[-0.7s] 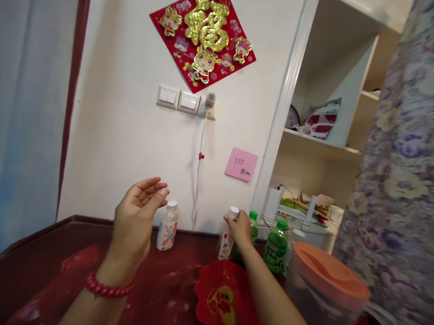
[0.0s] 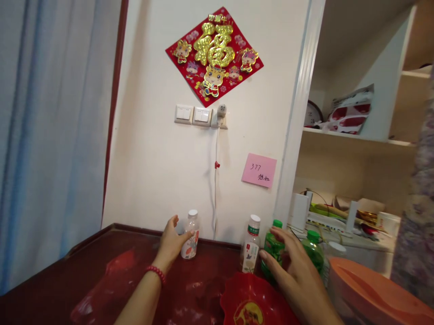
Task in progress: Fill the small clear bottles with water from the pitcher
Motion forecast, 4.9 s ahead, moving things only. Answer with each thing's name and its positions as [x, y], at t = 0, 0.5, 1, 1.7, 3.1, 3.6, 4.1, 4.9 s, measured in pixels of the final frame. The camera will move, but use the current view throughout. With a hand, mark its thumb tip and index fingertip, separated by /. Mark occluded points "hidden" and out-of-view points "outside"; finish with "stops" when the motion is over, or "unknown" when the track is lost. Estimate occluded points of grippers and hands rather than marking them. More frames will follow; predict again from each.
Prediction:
small clear bottle with pink and white label: [191, 237] [200, 237] [333, 223] [383, 280] [315, 301] [325, 308] [304, 303] [265, 296]
white bottle cap: [193, 213] [197, 212] [243, 194] [376, 284] hidden hidden hidden hidden
clear pitcher with orange lid: [376, 302] [376, 302] [376, 302] [376, 302] [376, 302] [376, 302] [376, 302] [359, 298]
left hand: [190, 227]/[177, 215] [192, 242]/[187, 228] [213, 227]/[205, 207] [232, 261]/[255, 240] [265, 304]/[254, 267] [262, 300]/[256, 267] [259, 299]/[254, 264] [258, 315]/[258, 274]
right hand: [265, 248]/[267, 231] [289, 287]/[282, 261] [308, 275]/[288, 258] [291, 276]/[283, 269] unknown

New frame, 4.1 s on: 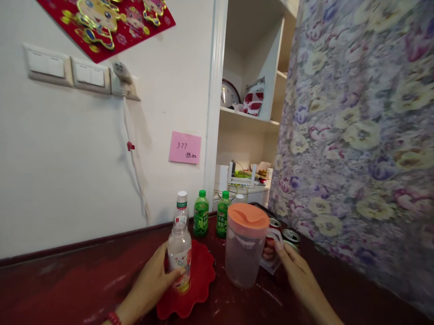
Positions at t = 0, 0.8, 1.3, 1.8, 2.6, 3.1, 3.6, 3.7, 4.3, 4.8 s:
clear pitcher with orange lid: [245, 246] [236, 237] [228, 231] [229, 225] [230, 220] [228, 219] [225, 218] stops
left hand: [180, 266]/[179, 240] [178, 279]/[182, 246] [181, 282]/[182, 247] [184, 283]/[182, 247] stops

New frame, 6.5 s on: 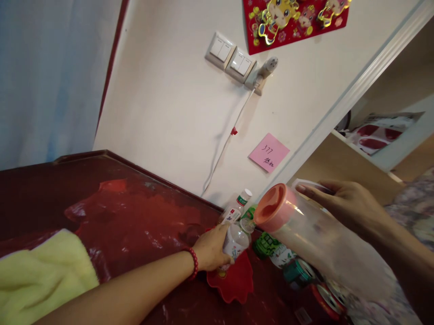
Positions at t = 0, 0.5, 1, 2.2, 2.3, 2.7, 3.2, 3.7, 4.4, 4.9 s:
small clear bottle with pink and white label: [235, 245] [235, 245] [235, 245] [235, 245] [235, 245] [235, 245] [235, 245] [232, 243] [230, 239] [228, 237]
clear pitcher with orange lid: [321, 242] [323, 241] [323, 240] [318, 240] [317, 239] [315, 238] [309, 233] [310, 251] [294, 263] [285, 258]
right hand: [299, 185]/[300, 192] [298, 185]/[300, 192] [296, 185]/[300, 193] [290, 185]/[295, 195] [289, 185]/[295, 195] [285, 183]/[298, 197] [276, 182]/[299, 196] [309, 201]/[325, 223] [343, 281]/[319, 289] [318, 275]/[304, 272]

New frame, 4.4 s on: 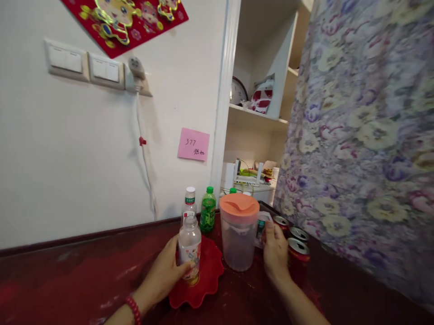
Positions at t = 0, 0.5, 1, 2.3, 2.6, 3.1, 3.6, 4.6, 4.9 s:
white bottle cap: hidden hidden hidden [188, 216] [200, 213] [192, 219] stops
left hand: [189, 261]/[188, 234] [190, 255]/[186, 233] [193, 254]/[189, 233] [194, 264]/[194, 233] [190, 264]/[191, 235] stops
right hand: [268, 221]/[265, 236] [262, 226]/[256, 229] [272, 245]/[273, 236] [188, 228]/[184, 203] [198, 219]/[198, 210] [191, 225]/[193, 218] [190, 228]/[190, 219] [192, 224]/[191, 219] [194, 223]/[193, 219]

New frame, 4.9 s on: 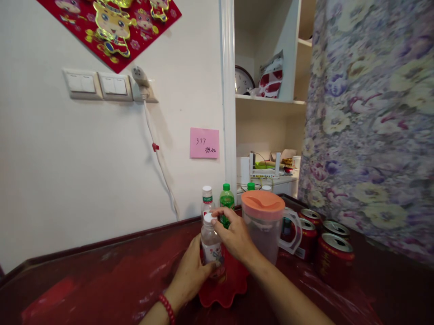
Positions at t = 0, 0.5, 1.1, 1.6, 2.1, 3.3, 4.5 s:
small clear bottle with pink and white label: [212, 248] [212, 248] [212, 248] [213, 249] [213, 248] [178, 220] [190, 221]
white bottle cap: [210, 218] [210, 218] [210, 218] [210, 220] [211, 220] [159, 203] [185, 200]
left hand: [215, 262]/[212, 232] [215, 262]/[212, 233] [215, 262]/[212, 231] [214, 263]/[212, 231] [216, 262]/[212, 232] [187, 225]/[175, 218] [190, 226]/[182, 217]
right hand: [214, 221]/[212, 217] [212, 223]/[212, 218] [213, 222]/[209, 213] [211, 224]/[207, 212] [211, 225]/[208, 214] [228, 203]/[225, 199] [238, 193]/[231, 191]

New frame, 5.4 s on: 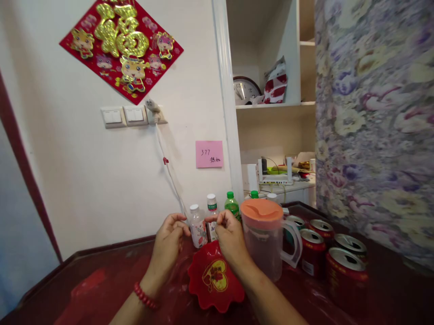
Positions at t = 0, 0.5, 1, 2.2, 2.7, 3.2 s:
left hand: [186, 228]/[184, 219] [187, 225]/[171, 196] [184, 234]/[156, 192] [184, 228]/[158, 192] [191, 224]/[160, 193] [192, 220]/[182, 197]
right hand: [215, 225]/[219, 225] [220, 218]/[227, 187] [224, 225]/[230, 186] [219, 222]/[228, 182] [215, 218]/[223, 183] [256, 170]/[258, 168]

